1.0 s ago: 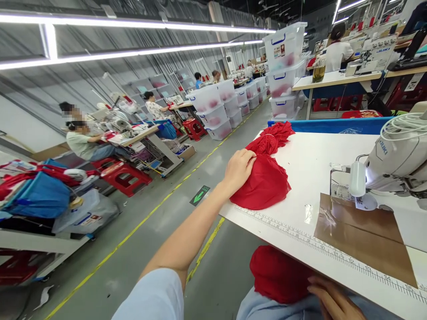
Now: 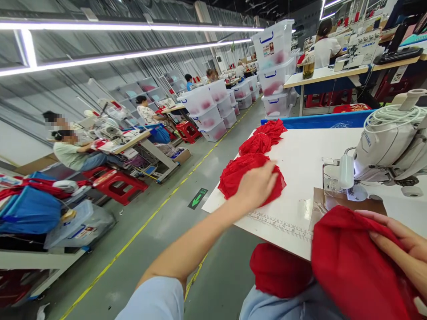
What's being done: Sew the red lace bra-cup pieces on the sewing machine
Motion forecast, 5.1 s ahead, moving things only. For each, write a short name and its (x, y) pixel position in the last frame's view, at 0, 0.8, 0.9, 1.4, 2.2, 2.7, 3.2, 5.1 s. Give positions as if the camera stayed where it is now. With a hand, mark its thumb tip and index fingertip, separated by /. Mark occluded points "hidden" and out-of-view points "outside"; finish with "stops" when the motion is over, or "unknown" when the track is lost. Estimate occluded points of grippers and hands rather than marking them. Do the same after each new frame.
red lace bra-cup piece: (357, 265) (380, 260) (380, 260) (377, 259) outside (425, 265) (426, 269) (279, 272)
red lace bra-cup piece: (252, 178) (252, 178) (252, 178) (286, 232) (290, 242) (304, 237) (321, 249) hidden
left hand: (273, 176)/(278, 166) (265, 171)/(256, 179) (266, 174)/(252, 183) (278, 199)/(285, 201) (309, 225)/(307, 225) (360, 242)/(363, 244) (370, 247)/(374, 246) (259, 245)/(255, 252)
right hand: (370, 227)/(354, 216) outside outside outside/(418, 235) (372, 234)/(363, 235) (401, 248)/(391, 238) (366, 252)/(368, 238) (305, 251)/(301, 255)

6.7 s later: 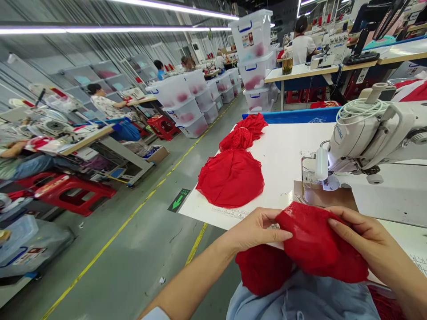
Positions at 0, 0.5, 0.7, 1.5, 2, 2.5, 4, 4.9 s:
red lace bra-cup piece: (320, 242) (300, 239) (294, 215) (278, 222) (303, 223) (330, 224) (395, 240) (339, 249)
red lace bra-cup piece: (231, 179) (231, 179) (231, 179) (231, 179) (231, 179) (235, 178) (290, 223) (322, 243)
left hand: (297, 239)/(298, 230) (273, 197)/(279, 207) (249, 191)/(256, 190) (250, 212)/(255, 204) (243, 200)/(250, 190) (226, 162)/(224, 162) (295, 201)/(299, 193) (324, 254)/(330, 260)
right hand: (326, 220)/(313, 212) (319, 248)/(307, 233) (334, 219)/(316, 207) (325, 219)/(317, 196) unknown

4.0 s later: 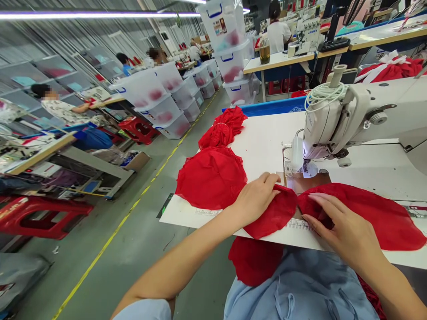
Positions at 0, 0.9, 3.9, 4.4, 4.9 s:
red lace bra-cup piece: (364, 216) (312, 234) hidden hidden hidden
red lace bra-cup piece: (274, 213) (297, 231) hidden hidden hidden
red lace bra-cup piece: (211, 178) (211, 178) (237, 186) (315, 207) (308, 219)
left hand: (277, 191)/(281, 183) (298, 242)/(305, 246) (200, 167)/(210, 161) (266, 186)/(277, 187) (235, 166)/(241, 168)
right hand: (307, 209)/(309, 194) (315, 229)/(305, 218) (318, 265)/(279, 224) unknown

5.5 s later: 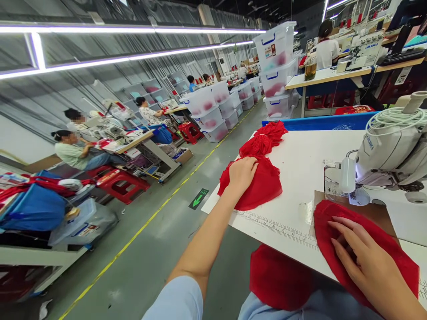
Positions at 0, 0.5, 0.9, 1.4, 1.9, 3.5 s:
red lace bra-cup piece: (364, 253) (363, 253) (366, 254) (375, 260) (382, 261) outside
red lace bra-cup piece: (254, 182) (232, 183) (298, 245) (301, 248) (299, 255) outside
left hand: (253, 163)/(256, 163) (226, 162)/(220, 166) (290, 204)/(269, 204) (302, 220)/(294, 219) (282, 230)/(289, 232) outside
right hand: (337, 238)/(329, 223) (335, 236)/(327, 220) (353, 240)/(341, 225) (343, 229)/(332, 215) (341, 237)/(332, 223) (313, 316)/outside

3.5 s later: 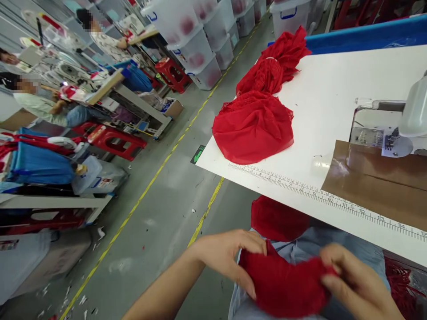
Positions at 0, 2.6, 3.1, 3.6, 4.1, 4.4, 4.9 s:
red lace bra-cup piece: (288, 283) (288, 236) stops
red lace bra-cup piece: (254, 127) (257, 128) (290, 163) (331, 196) (323, 195) (329, 196) (337, 197)
red lace bra-cup piece: hidden hidden hidden (258, 122) (258, 122) (262, 128) (269, 123)
left hand: (267, 308)/(255, 278) (260, 110)/(257, 118) (256, 106)/(265, 122) (300, 153)/(305, 146) (269, 143)/(275, 139) (246, 124)/(244, 121) (253, 85)/(257, 81)

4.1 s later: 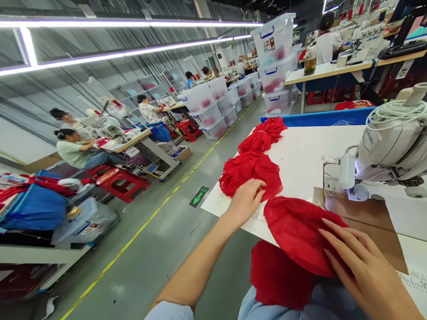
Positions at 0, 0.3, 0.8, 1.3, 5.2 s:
red lace bra-cup piece: (307, 233) (309, 233) (318, 235) (395, 258) hidden
red lace bra-cup piece: (251, 174) (254, 177) (253, 181) (317, 241) hidden
red lace bra-cup piece: hidden hidden hidden (254, 174) (255, 214)
left hand: (260, 189)/(264, 185) (243, 174)/(241, 172) (245, 158)/(248, 155) (321, 207)/(303, 217) (284, 178)/(271, 190)
right hand: (332, 250)/(318, 229) (341, 255)/(326, 237) (333, 263)/(316, 242) (410, 279)/(390, 245) unknown

